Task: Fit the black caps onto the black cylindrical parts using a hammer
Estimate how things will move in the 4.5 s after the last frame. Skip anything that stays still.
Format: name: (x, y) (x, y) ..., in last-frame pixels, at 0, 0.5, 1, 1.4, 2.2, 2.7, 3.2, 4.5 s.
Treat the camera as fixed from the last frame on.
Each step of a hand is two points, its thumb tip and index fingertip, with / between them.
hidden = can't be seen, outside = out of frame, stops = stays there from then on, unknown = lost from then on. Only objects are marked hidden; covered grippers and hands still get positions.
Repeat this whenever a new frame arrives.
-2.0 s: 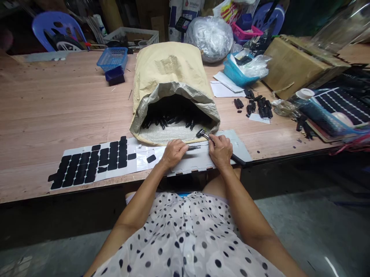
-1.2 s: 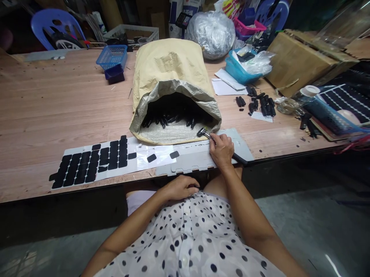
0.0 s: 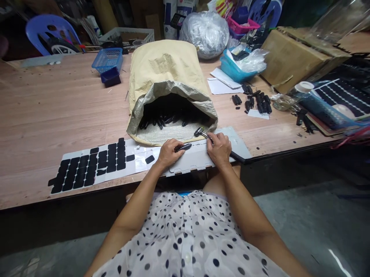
small hammer with black handle: (218, 145) (219, 145) (212, 159) (211, 157) (218, 145) stops
left hand: (182, 150)/(184, 148) (184, 149)/(186, 146) (184, 148)/(187, 144) (184, 148)/(188, 145) (179, 140)/(182, 149) (184, 146)/(181, 151) (191, 189)/(192, 188) (183, 137)/(180, 137)
right hand: (209, 139)/(206, 134) (209, 139)/(207, 133) (203, 152)/(197, 145) (201, 151)/(194, 144) (208, 139)/(206, 135) stops

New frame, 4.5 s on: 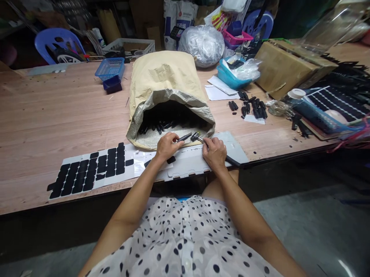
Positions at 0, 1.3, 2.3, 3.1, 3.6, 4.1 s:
small hammer with black handle: (214, 149) (212, 161) (212, 157) (217, 148) stops
black cylindrical part: (184, 138) (186, 150) (188, 150) (192, 163) hidden hidden
left hand: (182, 142)/(179, 142) (185, 153)/(187, 151) (186, 153)/(187, 150) (190, 166)/(194, 165) (185, 194)/(187, 188) (162, 117)/(155, 113)
right hand: (205, 144)/(202, 139) (204, 155)/(197, 149) (203, 150)/(197, 144) (208, 143)/(204, 138) stops

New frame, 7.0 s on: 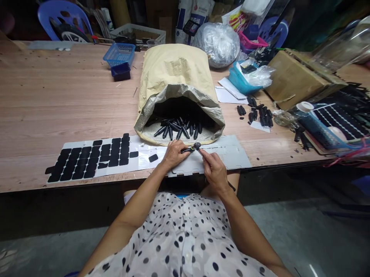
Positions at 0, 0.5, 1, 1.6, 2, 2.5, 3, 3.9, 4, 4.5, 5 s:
small hammer with black handle: (213, 164) (215, 159) (219, 152) (219, 153) (219, 151) (218, 152) (217, 151) (215, 165) (215, 164) (217, 157) (218, 152)
black cylindrical part: (188, 149) (189, 149) (184, 146) (188, 192) hidden hidden hidden hidden hidden hidden hidden
black cylindrical part: hidden hidden hidden hidden hidden (157, 129) (186, 150) stops
left hand: (188, 151)/(190, 150) (189, 151)/(190, 150) (183, 142)/(184, 151) (188, 197)/(186, 193) (189, 190)/(191, 185) (159, 132)/(159, 131) (187, 153)/(188, 150) (189, 154)/(190, 150) (189, 154)/(190, 150) (189, 154)/(190, 151) (187, 150)/(185, 155)
right hand: (205, 157)/(198, 149) (207, 152)/(201, 144) (210, 145)/(207, 140) (210, 145)/(207, 139) (210, 145)/(207, 140) (209, 145)/(206, 140) (209, 144)/(206, 139) (206, 157)/(200, 150) (206, 157)/(200, 150) (210, 149)/(205, 142) (210, 145)/(206, 140)

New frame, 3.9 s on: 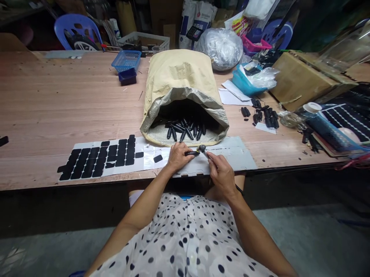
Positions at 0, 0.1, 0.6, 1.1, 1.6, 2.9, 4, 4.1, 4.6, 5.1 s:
small hammer with black handle: (219, 167) (219, 166) (221, 159) (222, 154) (221, 154) (219, 154) (217, 167) (217, 166) (227, 150) (224, 152)
black cylindrical part: (192, 153) (192, 153) (192, 153) (190, 153) (197, 192) hidden hidden hidden hidden hidden
left hand: (193, 156)/(194, 152) (192, 155)/(194, 152) (193, 156)/(193, 153) (190, 151)/(189, 157) (197, 194)/(198, 191) (191, 153)/(191, 152) (192, 154)/(194, 152) (193, 154)/(193, 153) (193, 152)/(194, 151) (194, 154)/(195, 155)
right hand: (210, 159)/(203, 152) (210, 159)/(204, 151) (213, 151)/(208, 144) (213, 147)/(210, 142) (213, 147)/(210, 142) (211, 146)/(208, 141) (207, 159)/(201, 151) (206, 159)/(200, 151) (216, 143)/(212, 138) (215, 143)/(213, 139)

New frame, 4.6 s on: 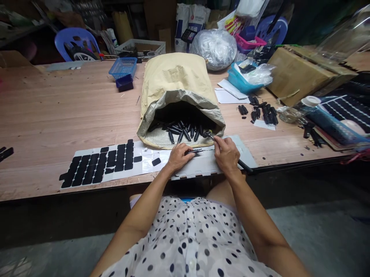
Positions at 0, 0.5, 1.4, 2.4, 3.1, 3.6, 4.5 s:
small hammer with black handle: (227, 150) (225, 152) (224, 152) (223, 151) (219, 165) (219, 166) (226, 153)
black cylindrical part: (171, 137) (171, 137) (171, 137) (190, 153) (192, 151) stops
left hand: (193, 154)/(194, 152) (193, 155)/(195, 156) (183, 148)/(179, 155) (190, 155)/(190, 152) (192, 153)/(193, 150) (192, 153)/(194, 151) (189, 149)/(190, 154)
right hand: (215, 143)/(212, 138) (214, 143)/(212, 139) (214, 144)/(212, 139) (213, 144)/(211, 139) (209, 157)/(203, 150) (209, 157)/(203, 151) (217, 145)/(214, 141)

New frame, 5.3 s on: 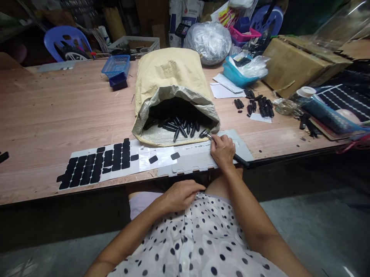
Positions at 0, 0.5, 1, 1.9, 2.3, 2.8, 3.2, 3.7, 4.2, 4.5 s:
small hammer with black handle: (222, 148) (223, 148) (223, 148) (222, 148) (221, 155) (217, 162) (214, 161) (223, 148) stops
black cylindrical part: hidden hidden hidden (189, 149) (190, 149) (190, 149) (190, 149) (190, 147) (189, 148) (200, 178)
right hand: (213, 141)/(210, 136) (213, 142)/(211, 137) (214, 141)/(212, 137) (213, 141)/(211, 137) (212, 147)/(206, 140) (207, 154)/(200, 148) (203, 153)/(196, 147) (213, 141)/(210, 137) stops

